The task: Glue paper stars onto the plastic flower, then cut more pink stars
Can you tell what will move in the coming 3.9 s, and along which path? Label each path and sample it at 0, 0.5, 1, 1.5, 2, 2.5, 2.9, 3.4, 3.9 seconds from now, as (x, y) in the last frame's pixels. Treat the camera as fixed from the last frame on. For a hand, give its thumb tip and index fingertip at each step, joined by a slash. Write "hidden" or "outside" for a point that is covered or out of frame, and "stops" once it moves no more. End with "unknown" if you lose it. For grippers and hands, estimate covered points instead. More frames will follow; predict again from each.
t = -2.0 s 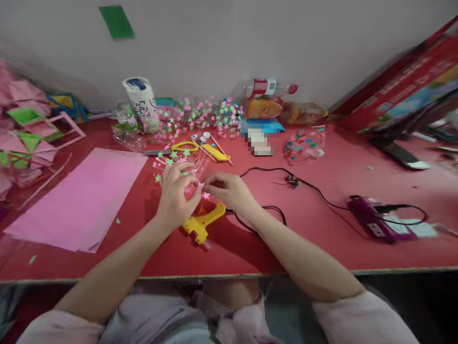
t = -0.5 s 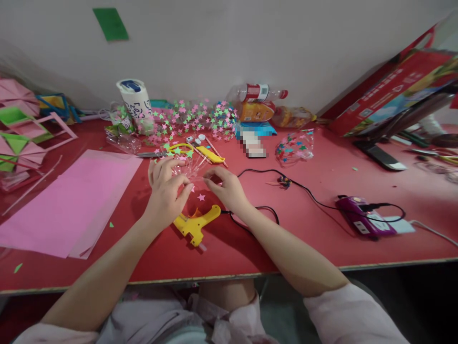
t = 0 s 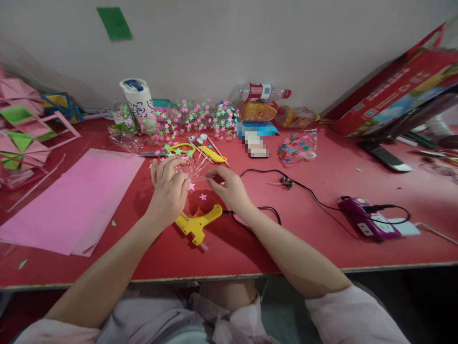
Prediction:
pink paper star: (191, 185) (192, 186) (180, 179) (166, 182) stops
left hand: (186, 181)/(188, 186) (191, 182)/(188, 187) (178, 172)/(182, 169) (163, 163)/(164, 162) (138, 152)/(141, 160) (78, 140)/(90, 155) (109, 143)/(101, 146) (133, 152)/(127, 152) (141, 156)/(134, 153)
right hand: (209, 178)/(206, 178) (209, 179)/(206, 180) (205, 178)/(200, 173) (206, 180)/(197, 174) (214, 174)/(208, 168) (212, 175)/(205, 174) (209, 178)/(202, 176) (215, 190)/(213, 191) (206, 194)/(206, 195)

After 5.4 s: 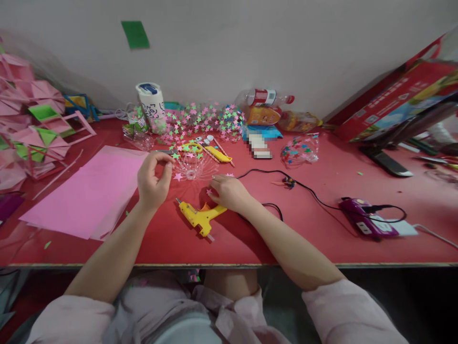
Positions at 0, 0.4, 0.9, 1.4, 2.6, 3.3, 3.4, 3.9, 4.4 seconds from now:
yellow hot glue gun: (201, 218) (201, 218) (201, 218) (201, 218) (198, 217) (216, 191) stops
pink paper star: (209, 192) (208, 193) (207, 192) (205, 191) (169, 157) (181, 164) stops
left hand: (169, 163)/(172, 162) (171, 165)/(176, 164) (188, 182)/(187, 187) (203, 193)/(202, 202) (168, 160)/(167, 163) (179, 167)/(179, 170) stops
right hand: (210, 192)/(212, 191) (211, 191)/(211, 193) (213, 194)/(212, 198) (211, 193)/(209, 196) (208, 217)/(202, 214) (208, 195)/(210, 189) (206, 198)/(213, 191) (206, 196)/(216, 194) (206, 196)/(218, 196)

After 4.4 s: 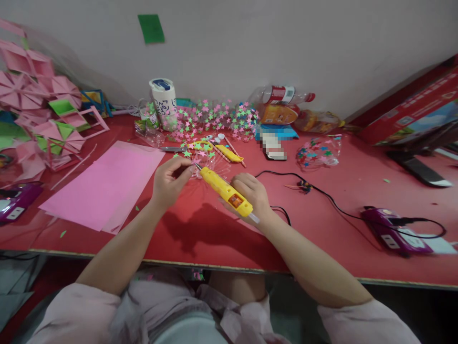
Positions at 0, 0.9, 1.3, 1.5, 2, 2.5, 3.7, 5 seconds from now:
yellow hot glue gun: (228, 194) (230, 192) (202, 215) (203, 216) (208, 214) stops
pink paper star: (195, 165) (185, 162) (187, 158) (198, 170) (209, 186) (203, 173) (199, 172) (198, 170)
left hand: (193, 167)/(194, 170) (184, 165)/(187, 170) (186, 161)/(185, 166) (196, 173)/(192, 178) (207, 190)/(203, 194) (198, 173)/(199, 169) stops
right hand: (217, 197)/(229, 197) (222, 193)/(227, 192) (216, 219)/(205, 210) (213, 215)/(206, 209) (216, 191)/(211, 191) (212, 170)/(212, 175) (205, 168)/(205, 173) (203, 170)/(203, 174)

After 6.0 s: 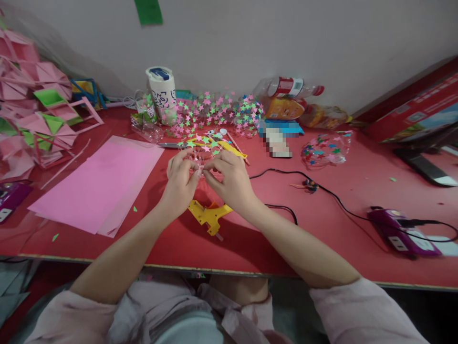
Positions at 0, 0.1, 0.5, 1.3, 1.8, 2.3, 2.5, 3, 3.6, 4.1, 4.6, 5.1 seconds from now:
yellow hot glue gun: (210, 215) (210, 215) (210, 215) (210, 215) (210, 215) (210, 215) (210, 215) (210, 215) (205, 218) (232, 192) stops
green paper star: hidden hidden hidden hidden hidden hidden hidden (215, 189) (182, 151) (194, 158) (197, 162) (198, 162)
left hand: (198, 170)/(197, 172) (198, 170)/(198, 171) (198, 166)/(196, 167) (186, 156)/(180, 160) (193, 164)/(193, 178) (207, 181)/(209, 184) (218, 191)/(217, 193) (208, 185)/(208, 192) (177, 154)/(179, 156) (189, 163)/(190, 164) (191, 166)/(193, 167) (192, 166)/(194, 167)
right hand: (205, 168)/(204, 173) (206, 168)/(205, 172) (208, 165)/(204, 166) (250, 163)/(248, 165) (240, 177)/(240, 177) (247, 163)/(245, 168) (231, 181)/(231, 185) (225, 191)/(222, 194) (220, 220)/(209, 212) (224, 194)/(222, 187) (220, 195)/(232, 196) (220, 195)/(236, 199)

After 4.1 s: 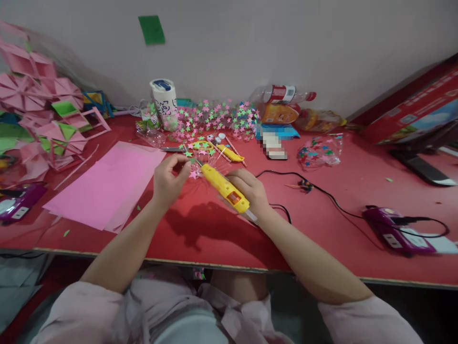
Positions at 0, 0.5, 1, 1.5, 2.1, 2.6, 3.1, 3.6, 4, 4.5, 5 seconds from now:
yellow hot glue gun: (227, 189) (227, 189) (227, 190) (227, 189) (219, 201) (204, 214) stops
green paper star: (192, 160) (195, 163) (196, 163) (195, 163) (185, 157) (196, 168) (204, 179) (217, 170) (215, 172) (213, 174) (212, 174)
left hand: (188, 164)/(189, 165) (190, 166)/(192, 168) (191, 167)/(193, 168) (190, 166)/(192, 168) (179, 161)/(182, 162) (193, 166)/(194, 172) (202, 175)/(201, 183) (212, 176)/(212, 160) (210, 174)/(211, 174) stops
right hand: (220, 192)/(219, 186) (217, 193)/(228, 194) (217, 193)/(231, 196) (217, 193)/(233, 196) (216, 201)/(217, 201) (215, 205)/(209, 200) (209, 181)/(205, 182) (221, 168)/(223, 171) (219, 170)/(221, 173) (216, 171)/(220, 174) (215, 172)/(219, 176)

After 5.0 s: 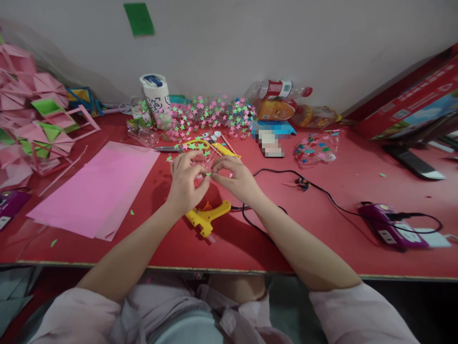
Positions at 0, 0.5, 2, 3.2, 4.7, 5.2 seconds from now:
left hand: (207, 176)/(206, 178) (204, 178)/(205, 180) (207, 170)/(204, 171) (185, 167)/(185, 171) (189, 166)/(190, 170) (190, 167)/(194, 169)
right hand: (212, 173)/(215, 177) (211, 175)/(211, 178) (212, 173)/(211, 177) (225, 181)/(228, 180) stops

